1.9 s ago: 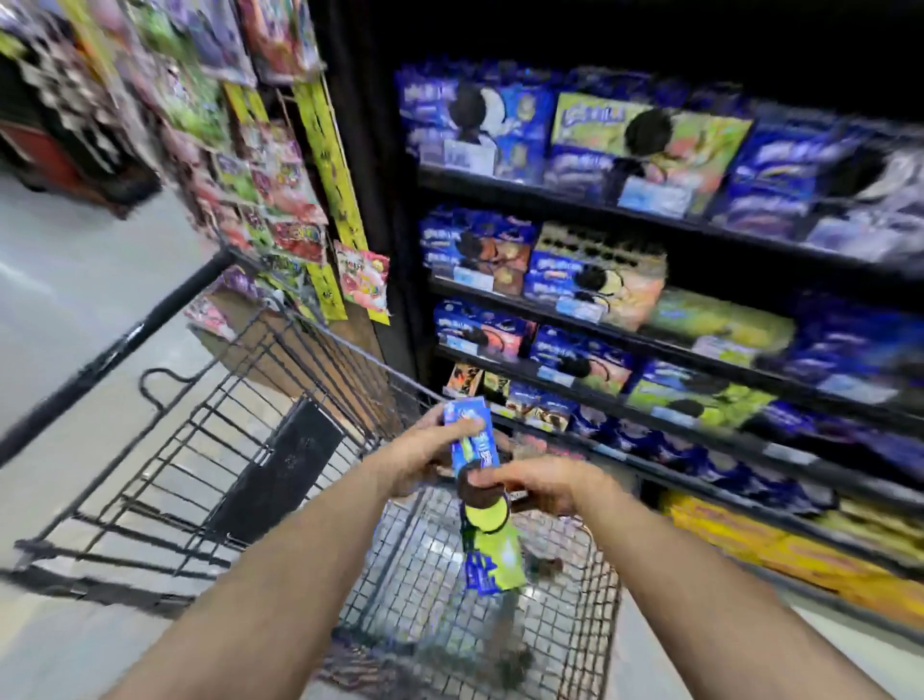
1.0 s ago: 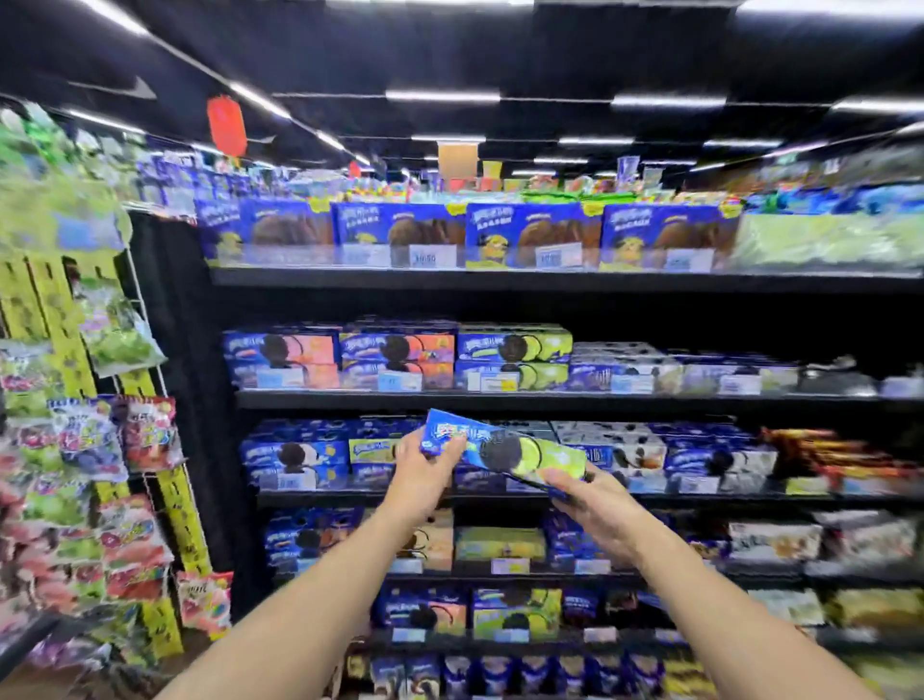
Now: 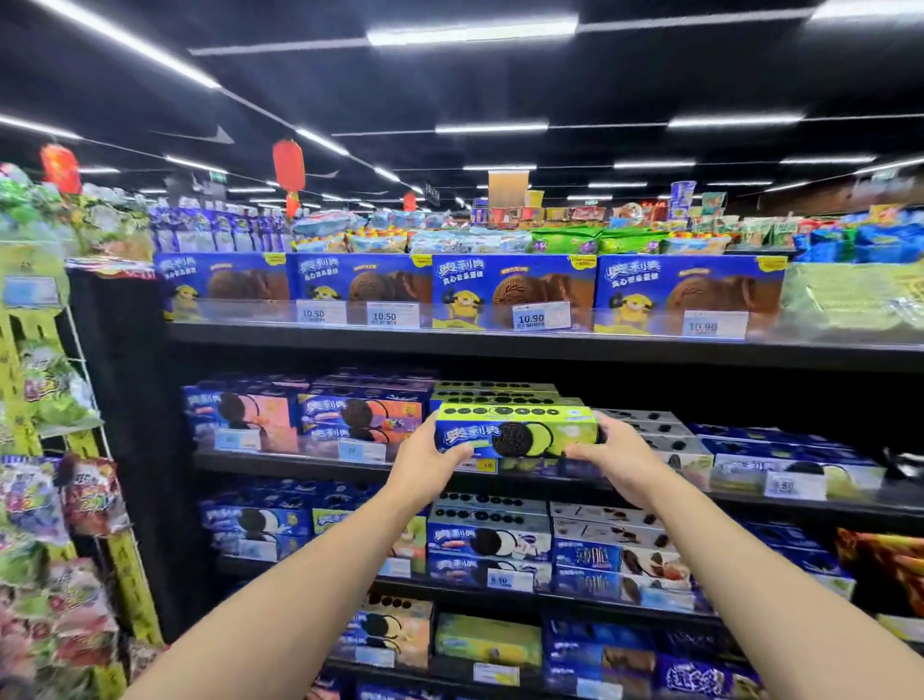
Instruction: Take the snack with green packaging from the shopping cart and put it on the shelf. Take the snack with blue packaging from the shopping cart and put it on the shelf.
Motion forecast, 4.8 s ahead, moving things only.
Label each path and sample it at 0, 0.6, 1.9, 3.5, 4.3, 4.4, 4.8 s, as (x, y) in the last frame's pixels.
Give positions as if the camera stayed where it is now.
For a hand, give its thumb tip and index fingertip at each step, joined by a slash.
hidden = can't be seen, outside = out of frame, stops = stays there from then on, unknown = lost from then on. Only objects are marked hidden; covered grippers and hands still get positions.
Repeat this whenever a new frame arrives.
blue and green Oreo box: (515, 432) (511, 413) (496, 421) hidden hidden hidden hidden
left hand: (470, 444)/(458, 413) (469, 423)/(452, 411) (454, 442)/(454, 421) outside unknown
right hand: (563, 457)/(561, 422) (554, 431)/(565, 413) (538, 434)/(558, 387) outside outside outside outside

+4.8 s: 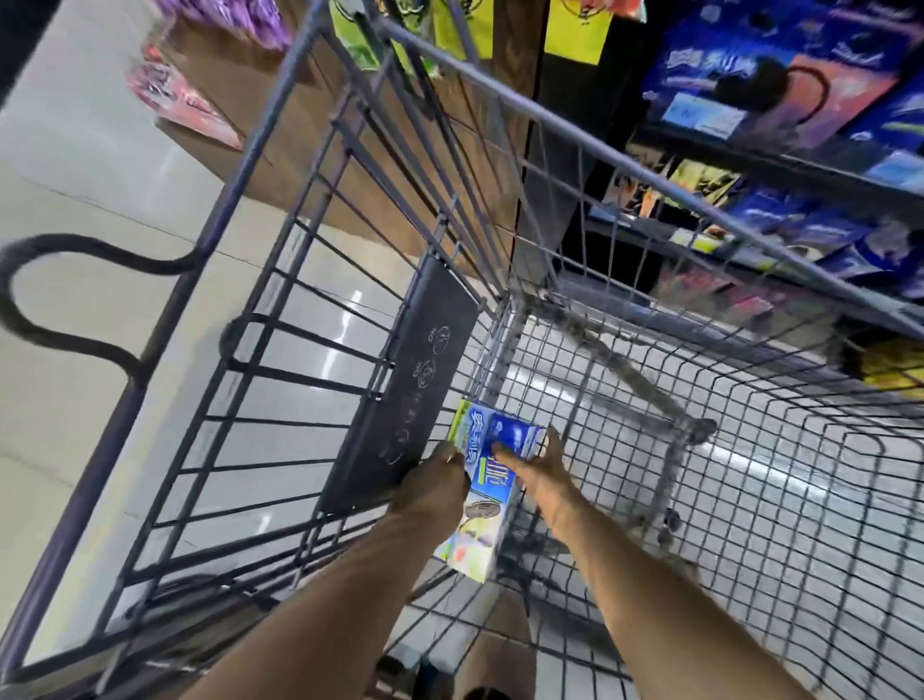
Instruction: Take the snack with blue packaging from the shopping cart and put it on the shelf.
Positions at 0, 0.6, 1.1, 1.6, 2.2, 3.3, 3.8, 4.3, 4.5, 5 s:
blue and white Oreo Thins box: (491, 498) (634, 519) hidden hidden hidden hidden hidden hidden hidden hidden
left hand: (448, 481)/(452, 480) (539, 414)/(528, 407) unknown
right hand: (488, 456)/(533, 432) (611, 506)/(617, 456) unknown

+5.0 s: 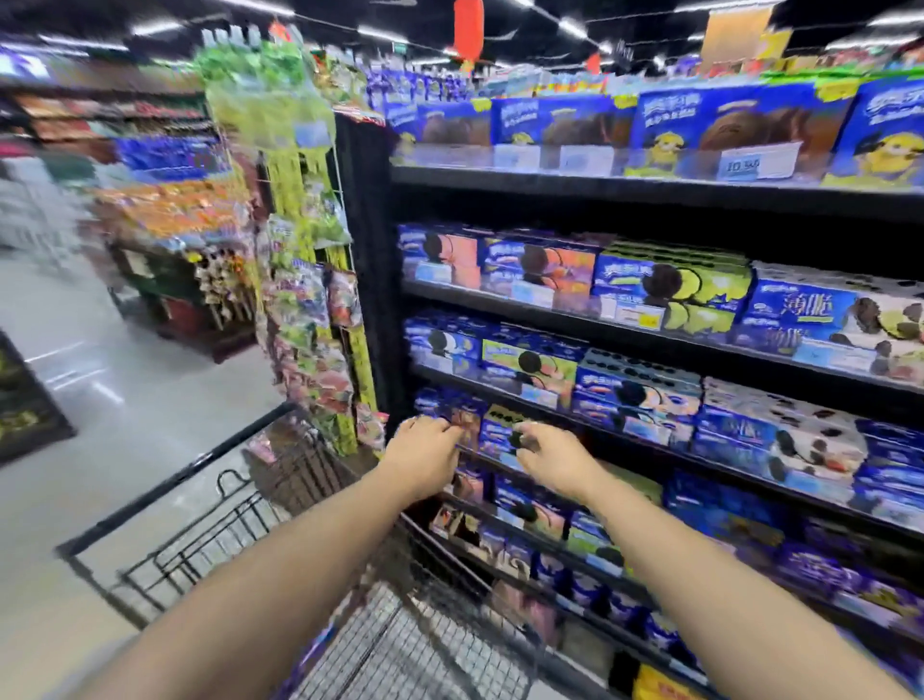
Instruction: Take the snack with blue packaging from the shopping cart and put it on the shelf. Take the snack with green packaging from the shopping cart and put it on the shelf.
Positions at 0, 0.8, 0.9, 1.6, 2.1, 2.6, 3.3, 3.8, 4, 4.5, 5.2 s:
light blue and green Oreo box: (308, 661) (308, 661) (308, 661) (289, 643) (289, 657) (348, 625) (482, 477) (634, 394) (707, 389) outside outside
left hand: (454, 449)/(455, 438) (319, 556)/(321, 547) (309, 587)/(313, 578) (260, 662)/(276, 652) (261, 664)/(283, 655) (345, 567)/(344, 573) (453, 438)/(443, 451) (582, 362)/(568, 367) (636, 352)/(625, 343) (874, 408)/(853, 376) outside
right hand: (518, 451)/(514, 428) (373, 558)/(369, 543) (364, 578)/(362, 563) (305, 646)/(322, 635) (293, 625)/(315, 635) (348, 597)/(351, 604) (522, 507)/(518, 515) (696, 444)/(698, 442) (784, 439)/(782, 430) outside outside

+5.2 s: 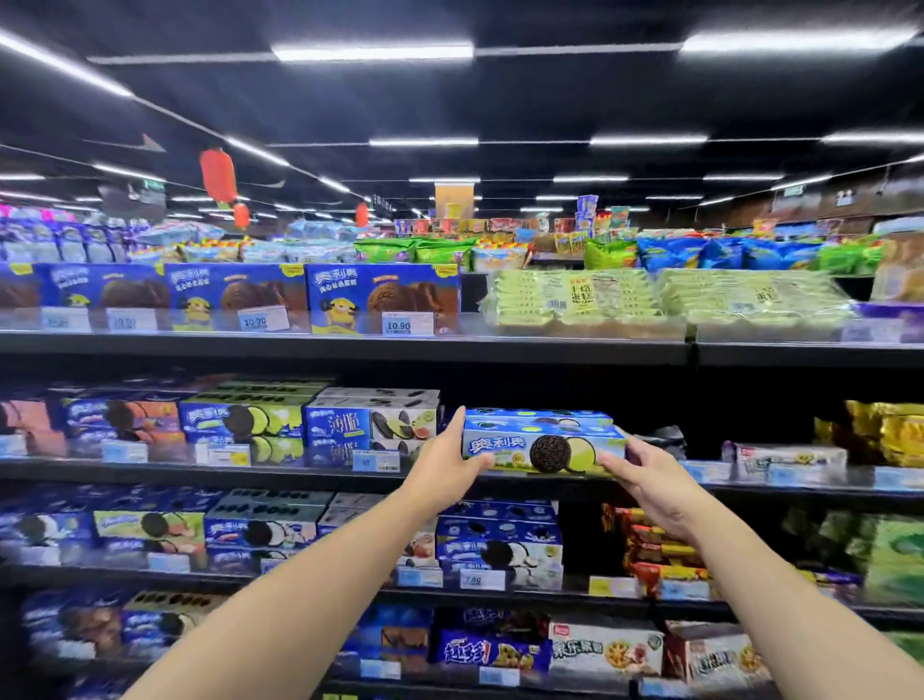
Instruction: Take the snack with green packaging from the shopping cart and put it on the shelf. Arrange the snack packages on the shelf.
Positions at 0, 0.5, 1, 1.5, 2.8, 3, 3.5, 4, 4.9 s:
light blue and green Oreo box: (543, 446) (540, 427) (514, 425) stops
left hand: (493, 454)/(468, 402) (493, 434)/(469, 424) (486, 425)/(485, 391) (470, 449)/(463, 406) (437, 494)/(420, 447) (393, 498)/(376, 451) (251, 473)/(232, 434) (162, 493)/(150, 454) (64, 472)/(64, 432)
right hand: (599, 461)/(598, 436) (581, 436)/(584, 412) (551, 435)/(566, 398) (559, 441)/(566, 435) (547, 463)/(553, 436) (469, 463)/(467, 435) (277, 446)/(273, 419) (205, 466)/(200, 442) (117, 471)/(147, 429)

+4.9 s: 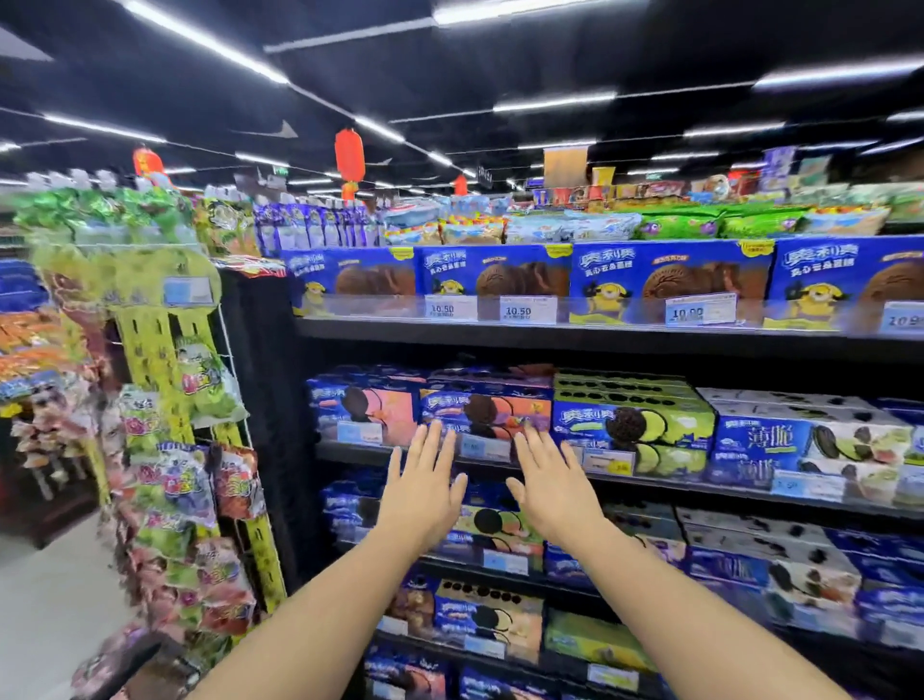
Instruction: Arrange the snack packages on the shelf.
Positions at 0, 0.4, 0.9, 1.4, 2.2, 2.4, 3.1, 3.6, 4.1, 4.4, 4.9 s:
left hand: (461, 471)/(446, 427) (460, 467)/(448, 425) (441, 455)/(429, 411) (410, 451)/(391, 409) (381, 443)/(345, 424) (381, 441)/(344, 421) (437, 472)/(427, 434) (490, 482)/(482, 442) (548, 490)/(543, 451) (592, 481)/(574, 444) (587, 469)/(562, 441)
right hand: (510, 473)/(522, 427) (516, 474)/(530, 430) (495, 457)/(503, 416) (435, 407)/(449, 371) (427, 446)/(431, 413) (430, 438)/(434, 407) (493, 473)/(502, 451) (543, 475)/(552, 448) (596, 445)/(594, 427) (639, 453)/(625, 418) (635, 449)/(626, 418)

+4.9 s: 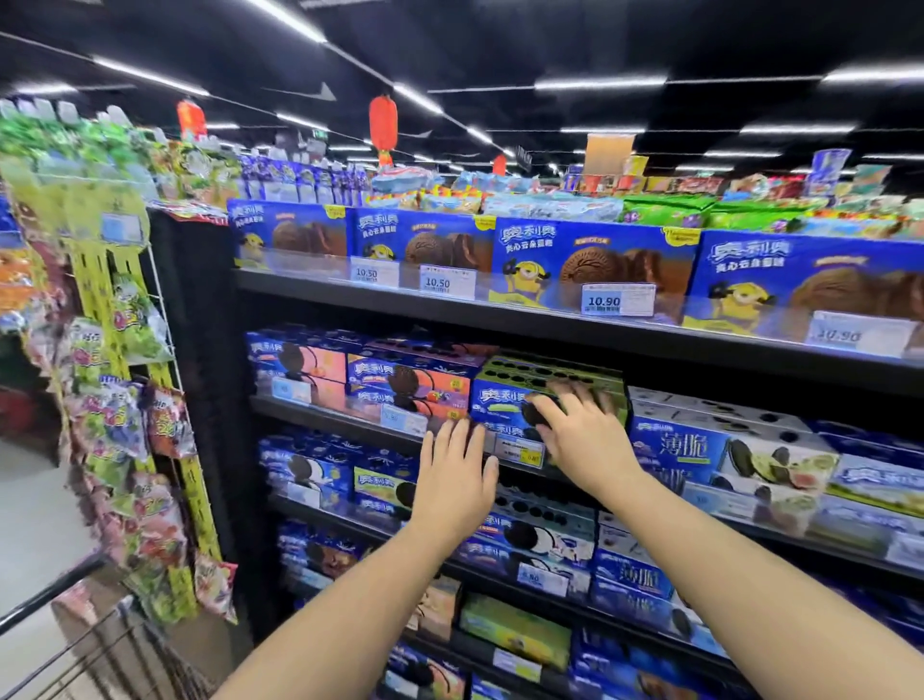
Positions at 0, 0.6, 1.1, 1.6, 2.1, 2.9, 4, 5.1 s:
left hand: (490, 455)/(477, 424) (451, 434)/(448, 394) (408, 544)/(416, 501) (443, 560)/(449, 521) (438, 565)/(444, 534) (385, 557)/(388, 517) (394, 583)/(404, 541) outside/(716, 641)
right hand: (547, 442)/(542, 409) (482, 408)/(483, 378) (468, 554)/(478, 513) (490, 557)/(507, 519) (494, 537)/(511, 482) (429, 501)/(462, 456) (425, 593)/(435, 544) outside

